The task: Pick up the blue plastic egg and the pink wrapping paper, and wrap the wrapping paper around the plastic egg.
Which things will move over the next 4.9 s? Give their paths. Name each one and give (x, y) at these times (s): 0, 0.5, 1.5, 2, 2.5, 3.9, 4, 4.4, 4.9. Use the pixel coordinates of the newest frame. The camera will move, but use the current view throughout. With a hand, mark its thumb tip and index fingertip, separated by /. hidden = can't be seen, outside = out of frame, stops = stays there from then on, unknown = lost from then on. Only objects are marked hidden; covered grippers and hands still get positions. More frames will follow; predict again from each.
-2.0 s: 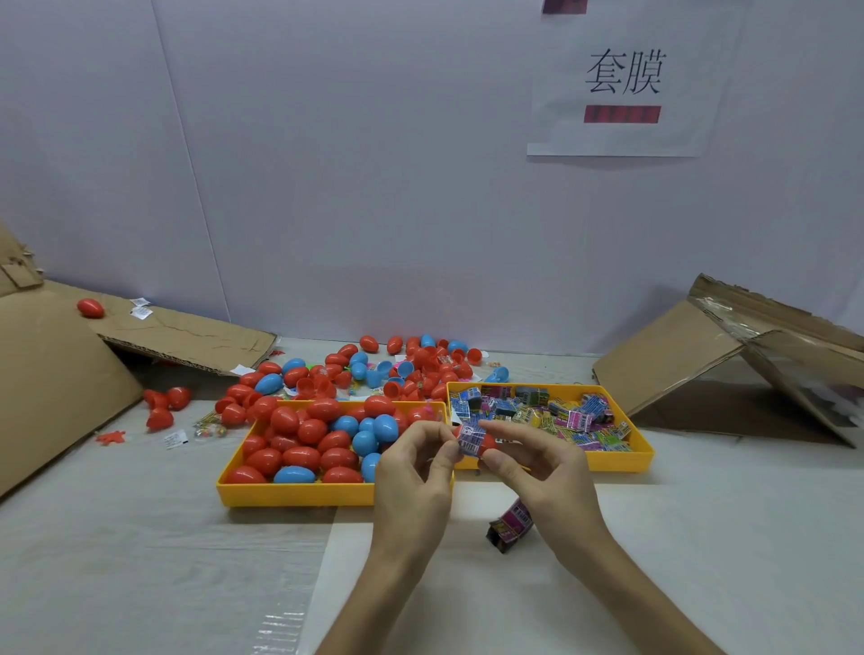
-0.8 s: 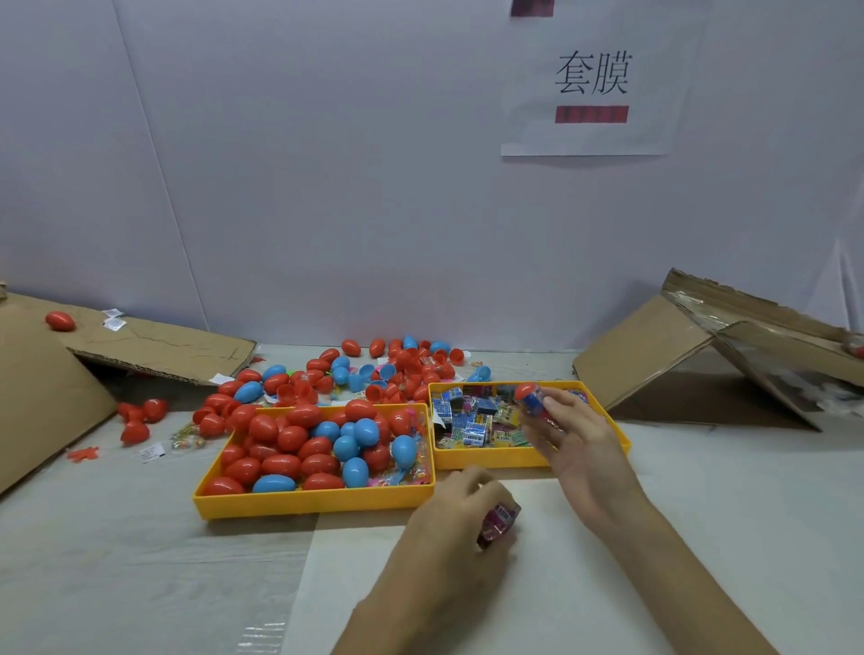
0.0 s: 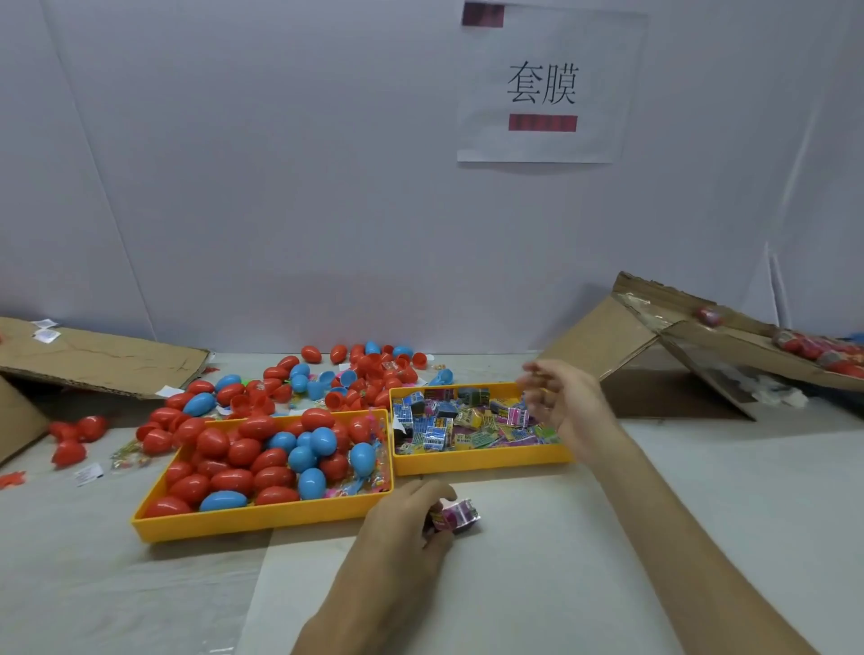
bundle of colorful wrappers: (452, 517) (426, 471) (431, 467) (473, 529) stops
pink wrapper sleeve: hidden hidden (442, 461) (461, 447) (455, 465) (432, 463) (430, 463) (422, 469) (418, 476)
left hand: (451, 521)/(463, 486) (434, 490)/(428, 452) (437, 489)/(429, 458) (477, 533)/(474, 485) (436, 477)/(444, 482) (424, 469)/(422, 477) (422, 467)/(416, 465) (423, 467)/(420, 457) (411, 465)/(406, 457)
right hand: (535, 366)/(522, 372) (424, 465)/(443, 468) (446, 444)/(444, 459) (462, 435)/(460, 448) (439, 464)/(446, 468) (436, 459)/(428, 431) (433, 461)/(426, 434) (433, 473)/(423, 437) (424, 462)/(418, 459)

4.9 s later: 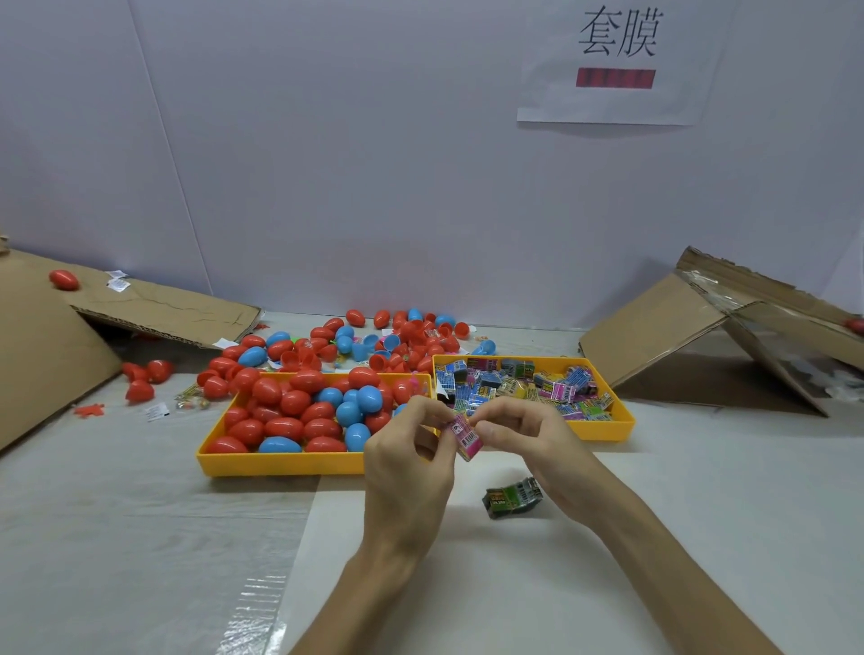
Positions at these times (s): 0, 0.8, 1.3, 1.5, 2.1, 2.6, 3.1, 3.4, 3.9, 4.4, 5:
pink wrapper sleeve: (464, 438) (473, 434) (497, 417) (489, 416) (467, 407) (467, 403) (467, 404) (475, 410) stops
blue plastic egg: hidden hidden hidden hidden (410, 400) (434, 396) (441, 405) (451, 414) stops
left hand: (457, 427)/(455, 418) (462, 433)/(459, 423) (419, 399)/(407, 397) (383, 408)/(365, 369) (439, 407)/(418, 378) (449, 408)/(433, 369) (445, 405)/(444, 381) (457, 416)/(453, 394) (462, 419)/(456, 395) stops
right hand: (471, 425)/(465, 421) (474, 424)/(474, 436) (502, 408)/(488, 408) (498, 410)/(485, 413) (486, 415)/(469, 399) (487, 414)/(465, 394) (491, 408)/(467, 395) (491, 412)/(477, 400) (487, 412)/(480, 402) (485, 412)/(481, 405) (475, 417)/(478, 407)

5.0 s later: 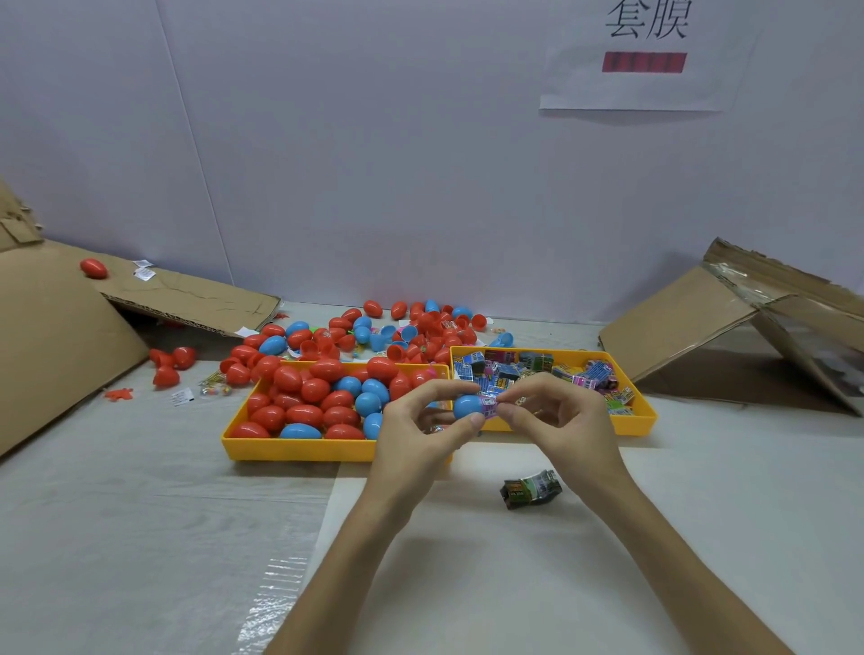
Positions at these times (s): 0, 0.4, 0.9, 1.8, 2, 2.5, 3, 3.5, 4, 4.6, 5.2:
pink wrapper sleeve: (489, 404) (489, 405) (490, 407) (488, 412) (488, 412) (486, 416) (487, 418) (487, 416) (488, 416) (488, 400) (476, 387)
left hand: (484, 409)/(479, 383) (484, 412)/(479, 383) (490, 414)/(483, 391) (490, 419)/(486, 393) (490, 419)/(484, 392) (489, 418)/(485, 397) (487, 420)/(484, 398) (489, 420)/(484, 398) (492, 421)/(489, 399) (484, 409)/(473, 390) (470, 398)/(468, 391)
right hand: (495, 408)/(498, 398) (499, 409)/(499, 399) (494, 409)/(497, 399) (492, 414)/(494, 405) (491, 412)/(491, 399) (488, 421)/(487, 411) (490, 419)/(492, 418) (492, 417)/(494, 414) (488, 419)/(489, 415) (499, 399)/(513, 389) (477, 423)/(490, 384)

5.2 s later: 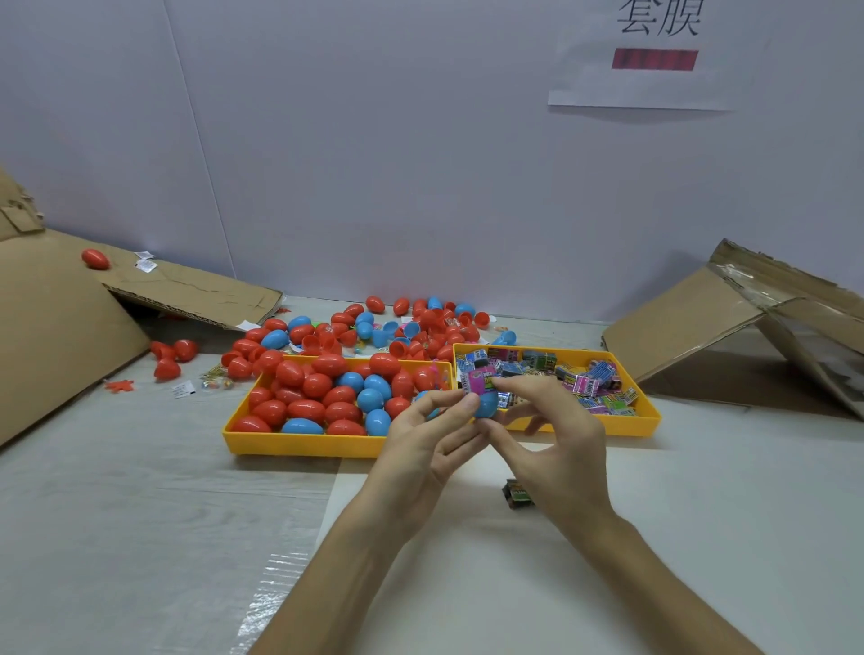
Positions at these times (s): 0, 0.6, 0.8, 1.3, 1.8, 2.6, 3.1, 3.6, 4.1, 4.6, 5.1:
left hand: (475, 396)/(472, 389) (473, 392)/(488, 386) (477, 394)/(492, 386) (477, 393)/(500, 391) (475, 390)/(499, 401) (471, 381)/(509, 388) (482, 391)/(512, 409) (473, 378)/(509, 385) (482, 388)/(510, 405) (483, 390)/(516, 403) (462, 389)/(505, 384)
right hand: (481, 421)/(495, 382) (485, 415)/(501, 369) (488, 413)/(500, 376) (492, 415)/(502, 379) (491, 415)/(501, 384) (494, 416)/(503, 383) (499, 412)/(506, 387) (492, 415)/(502, 383) (498, 413)/(503, 386) (499, 412)/(502, 389) (486, 409)/(497, 372)

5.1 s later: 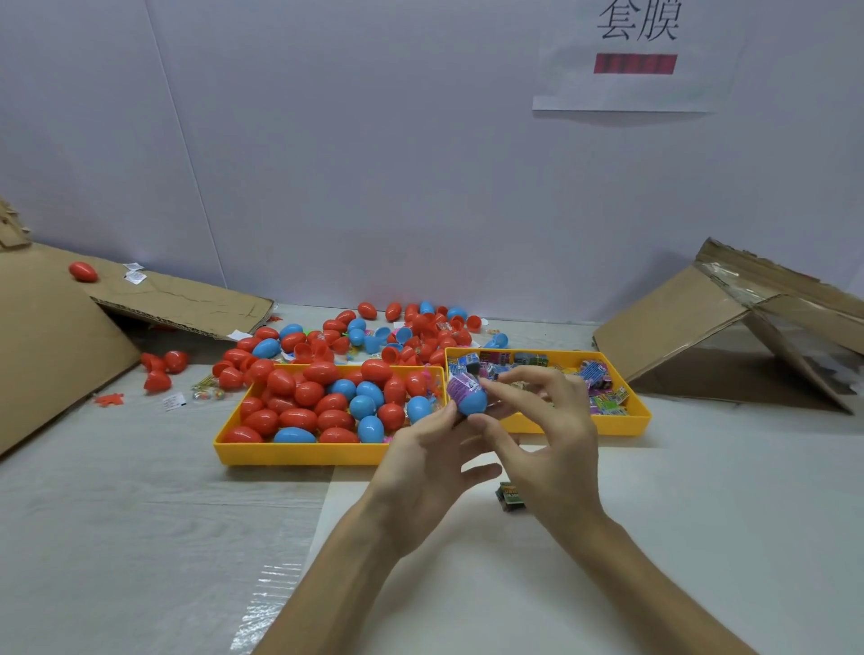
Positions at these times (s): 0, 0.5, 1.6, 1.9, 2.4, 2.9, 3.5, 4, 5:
pink wrapper sleeve: (463, 386) (469, 390) (473, 397) (474, 397) (480, 400) (480, 400) (465, 392) (474, 394) (481, 399)
left hand: (452, 394)/(495, 388) (458, 384)/(502, 395) (473, 387)/(492, 406) (478, 390)/(489, 413) (501, 419)/(491, 376) (496, 419)/(488, 379) (483, 402)/(467, 377) (482, 403)/(472, 360) (489, 414)/(471, 366)
right hand: (477, 413)/(487, 376) (484, 417)/(490, 384) (498, 404)/(493, 394) (501, 406)/(503, 411) (503, 408)/(506, 410) (503, 411)/(505, 413) (477, 417)/(472, 378) (489, 415)/(494, 383) (497, 397)/(487, 370)

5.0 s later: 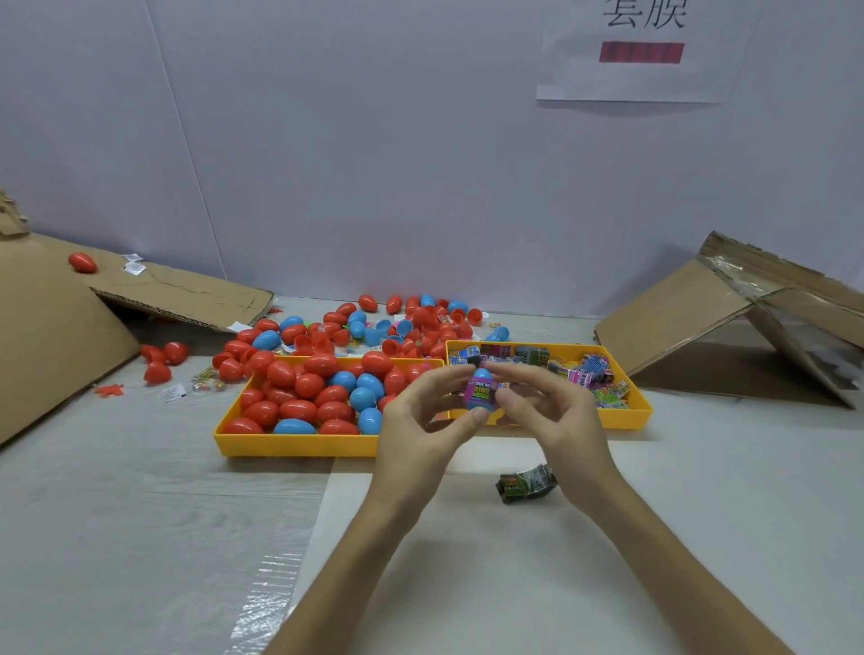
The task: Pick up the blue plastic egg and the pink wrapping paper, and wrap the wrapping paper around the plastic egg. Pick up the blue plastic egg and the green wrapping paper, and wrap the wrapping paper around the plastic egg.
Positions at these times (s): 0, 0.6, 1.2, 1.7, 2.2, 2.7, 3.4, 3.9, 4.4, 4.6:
bundle of colorful wrappers: (525, 483) (525, 483) (525, 483) (525, 483) (525, 483) (525, 483) (525, 483) (531, 481) (512, 429) (504, 425)
pink wrapper sleeve: (482, 392) (486, 387) (484, 386) (482, 388) (481, 389) (484, 392) (487, 386) (590, 322) outside outside
blue plastic egg: (482, 389) (486, 389) (487, 385) (482, 387) (482, 389) (484, 392) (487, 386) (586, 320) outside outside
left hand: (490, 407)/(472, 358) (477, 399)/(474, 366) (461, 388)/(465, 368) (474, 395)/(466, 365) (474, 398)/(467, 366) (476, 399)/(469, 368) (480, 399)/(462, 359) (516, 482)/(527, 467) (497, 449)/(502, 410) (496, 445)/(496, 409)
right hand: (499, 390)/(489, 362) (489, 395)/(489, 365) (496, 392)/(496, 377) (493, 399)/(491, 388) (491, 403)/(494, 382) (492, 406)/(486, 376) (503, 390)/(493, 368) (596, 326)/(580, 321) (532, 372)/(541, 401) (498, 418)/(522, 423)

